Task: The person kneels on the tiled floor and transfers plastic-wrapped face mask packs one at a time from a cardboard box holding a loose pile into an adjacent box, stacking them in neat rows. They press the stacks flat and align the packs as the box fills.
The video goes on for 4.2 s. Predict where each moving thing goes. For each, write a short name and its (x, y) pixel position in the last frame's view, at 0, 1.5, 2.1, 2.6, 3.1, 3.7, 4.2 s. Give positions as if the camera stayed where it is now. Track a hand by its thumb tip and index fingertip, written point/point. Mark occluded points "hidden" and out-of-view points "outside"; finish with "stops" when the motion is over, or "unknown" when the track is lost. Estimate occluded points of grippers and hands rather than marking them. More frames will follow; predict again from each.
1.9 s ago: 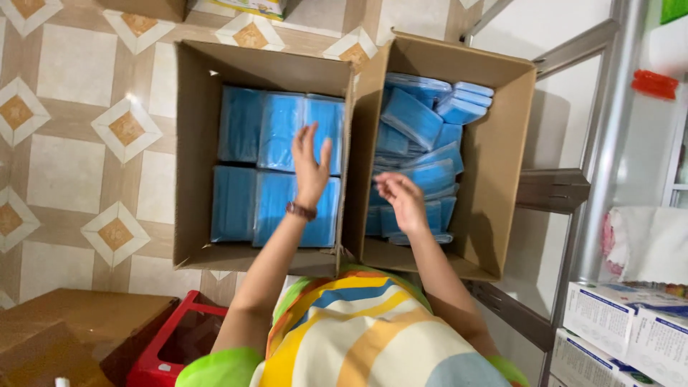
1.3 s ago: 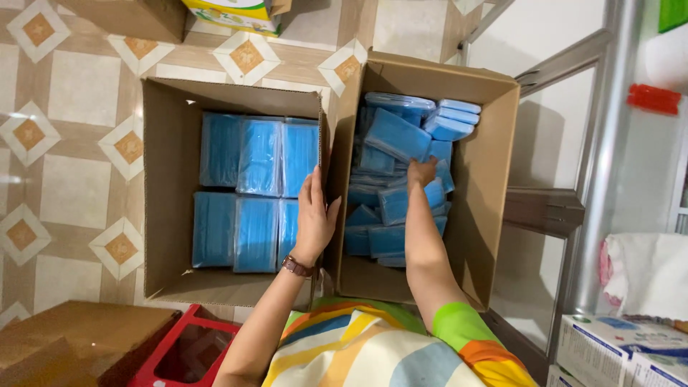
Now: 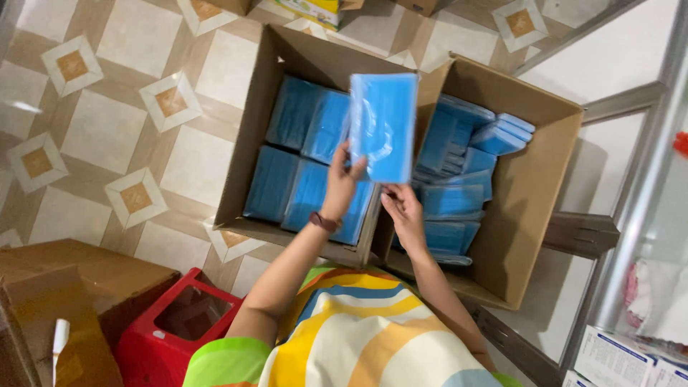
blue face mask pack: (384, 127) (290, 104) (284, 108) stops
blue face mask pack: (451, 200) (451, 200) (441, 201) (444, 198) (454, 187) (459, 179) (459, 179)
left hand: (366, 159)/(358, 141) (312, 138)/(299, 114) (408, 204)/(409, 171) (400, 201)/(409, 178) (397, 201)/(407, 179) stops
right hand: (384, 196)/(389, 176) (366, 205)/(363, 197) (438, 211)/(435, 207) (433, 205)/(434, 213) (452, 201)/(442, 200) (481, 203)/(473, 205) (450, 189)/(439, 193)

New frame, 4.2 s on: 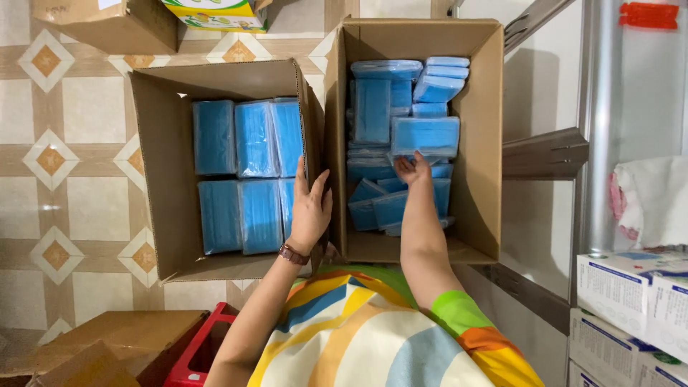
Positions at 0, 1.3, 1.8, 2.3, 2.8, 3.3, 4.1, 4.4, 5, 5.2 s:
blue face mask pack: (425, 137) (230, 129) (301, 133) (301, 129) (294, 134) stops
blue face mask pack: (411, 154) (411, 154) (411, 154) (411, 154) (420, 149) (422, 146) (276, 138) (227, 136) (263, 136) (260, 134)
left hand: (328, 192)/(327, 170) (236, 180)/(224, 173) (303, 164)/(284, 156) (302, 166)/(274, 143) (292, 152)/(285, 139) (336, 176)/(335, 156) (306, 194)/(292, 170) (234, 158)/(217, 149) (253, 154)/(242, 138) (250, 155)/(241, 135)
right hand: (417, 150)/(409, 157) (297, 196)/(293, 190) (318, 212)/(315, 207) (345, 205)/(342, 201) (414, 169)/(418, 170) (408, 162)/(410, 167) (300, 203)/(309, 187) (286, 218)/(284, 210) stops

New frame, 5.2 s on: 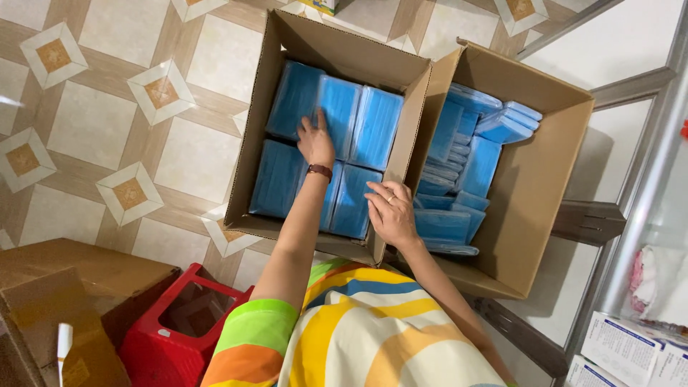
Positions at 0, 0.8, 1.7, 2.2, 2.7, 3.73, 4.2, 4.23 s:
blue face mask pack: (446, 130) (446, 130) (442, 126) (504, 132) (389, 115) (297, 99) stops
left hand: (318, 131)/(318, 108) (393, 129)/(386, 105) (430, 161)/(434, 141) (445, 171)/(453, 154) (378, 161)/(374, 147) (302, 136)/(292, 105) (308, 147)/(303, 106) (308, 147)/(304, 106)
right hand: (369, 202)/(368, 197) (424, 176)/(421, 172) (449, 145)/(446, 149) (497, 184)/(496, 182) (382, 198)/(387, 180) (368, 202)/(366, 197) stops

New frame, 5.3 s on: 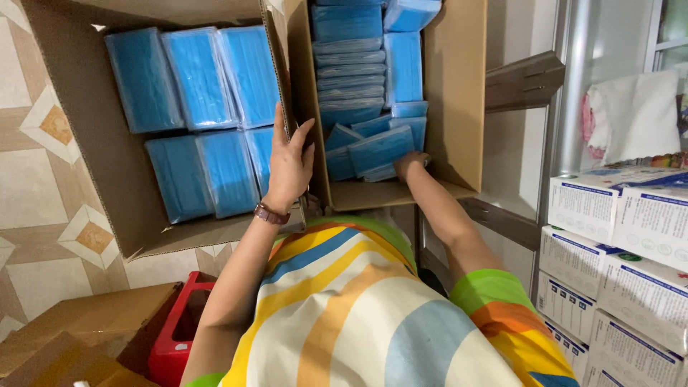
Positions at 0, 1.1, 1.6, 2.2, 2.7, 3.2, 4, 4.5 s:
blue face mask pack: (385, 171) (287, 132) (243, 155) (283, 164) (276, 178) stops
blue face mask pack: (381, 148) (381, 148) (381, 148) (381, 148) (369, 151) (372, 159) (371, 128) (255, 135)
left hand: (311, 148)/(312, 121) (266, 144)/(256, 118) (233, 149)/(219, 142) (275, 164)/(261, 162) (264, 144)/(254, 130) (307, 161)/(299, 136) (305, 168)/(295, 145) (229, 154)/(221, 136)
right hand: (406, 171)/(400, 165) (331, 158)/(319, 132) (299, 167)/(291, 147) (335, 149)/(330, 136) (372, 140)/(374, 125) (381, 156)/(369, 140) (378, 133)/(378, 130) (308, 159)/(298, 135)

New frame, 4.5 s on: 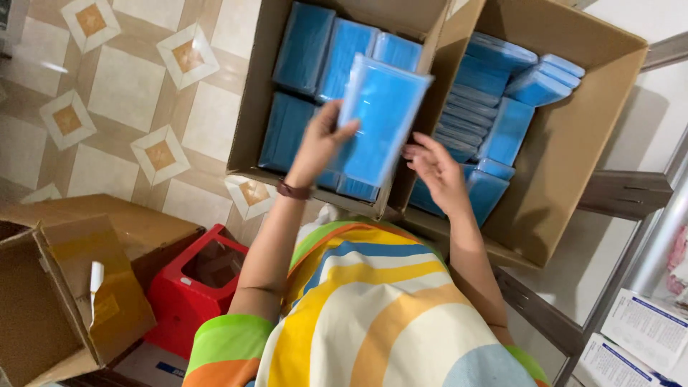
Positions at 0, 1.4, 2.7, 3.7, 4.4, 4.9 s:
blue face mask pack: (382, 120) (318, 153) stops
blue face mask pack: (485, 196) (485, 196) (513, 171) (271, 107) (292, 133) (281, 132)
left hand: (356, 125)/(355, 109) (364, 132)/(361, 108) (447, 174)/(451, 166) (262, 108)/(248, 88) (278, 129)/(273, 123) (283, 142)/(291, 108)
right hand: (421, 158)/(417, 135) (420, 163)/(415, 150) (528, 171)/(538, 165) (375, 167)/(370, 152) stops

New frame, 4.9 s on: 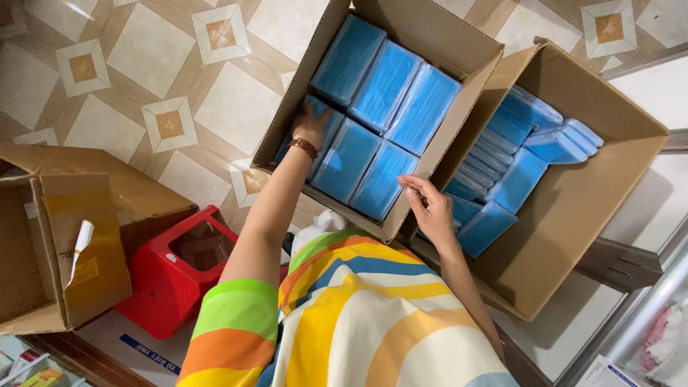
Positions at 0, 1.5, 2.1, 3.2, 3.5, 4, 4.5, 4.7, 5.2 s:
blue face mask pack: hidden (431, 216) (472, 162) (425, 113) (422, 108) stops
blue face mask pack: hidden (458, 209) (458, 209) (458, 209) (458, 209) (458, 209) (463, 208) (464, 208) (509, 193)
left hand: (312, 138)/(327, 107) (448, 187)/(456, 180) (432, 194)/(436, 169) (408, 129)/(402, 100) (418, 134)/(414, 113) (449, 168)/(459, 131) (451, 168)/(466, 131) (450, 169)/(464, 130) (454, 175)/(453, 139)
right hand: (407, 190)/(404, 177) (440, 225)/(445, 223) (470, 194)/(464, 181) (390, 201)/(392, 189) (405, 199)/(402, 189) (458, 208)/(459, 204) (434, 222)/(442, 211) (439, 219)/(442, 217) (508, 217)/(503, 207)

